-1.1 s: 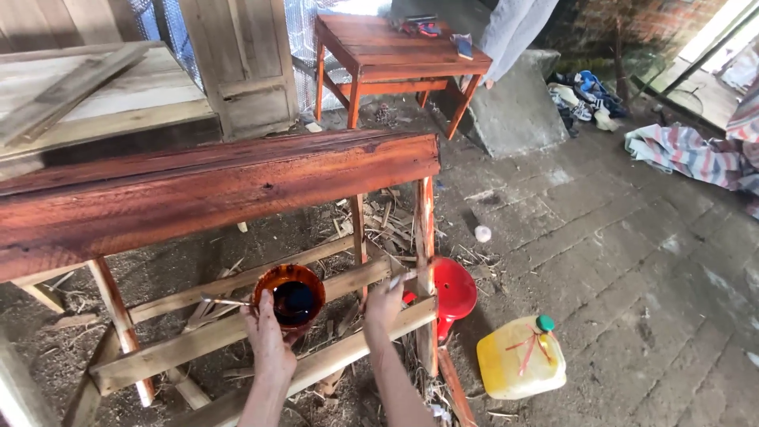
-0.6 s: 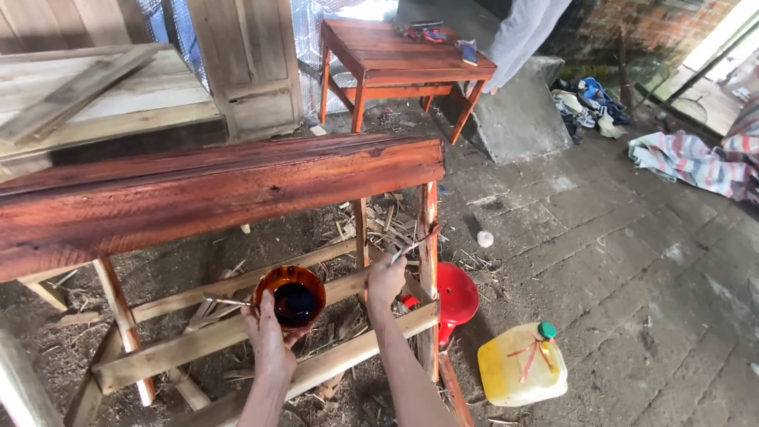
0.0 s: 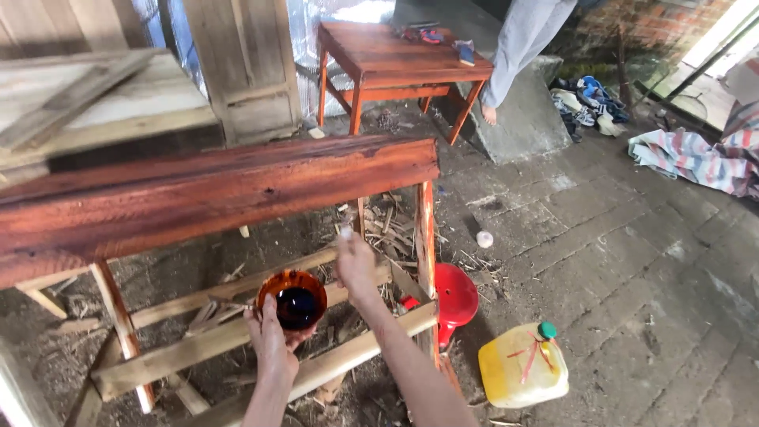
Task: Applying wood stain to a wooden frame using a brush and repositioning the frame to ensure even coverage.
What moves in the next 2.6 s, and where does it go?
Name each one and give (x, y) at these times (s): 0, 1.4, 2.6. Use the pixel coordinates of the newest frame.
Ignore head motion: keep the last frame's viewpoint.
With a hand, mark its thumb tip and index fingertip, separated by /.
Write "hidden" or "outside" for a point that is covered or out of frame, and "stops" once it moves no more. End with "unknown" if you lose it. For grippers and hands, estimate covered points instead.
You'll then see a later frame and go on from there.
orange cup of wood stain: (293, 301) (277, 300) (275, 299)
small staining brush: (347, 224) (403, 220) (413, 250)
thin wooden stick: (231, 305) (212, 305) (211, 313)
left hand: (271, 295)/(248, 305) (256, 296)/(247, 297) (251, 297)/(237, 310)
right hand: (344, 239)/(344, 234) (403, 238)/(403, 245) (393, 266)/(390, 272)

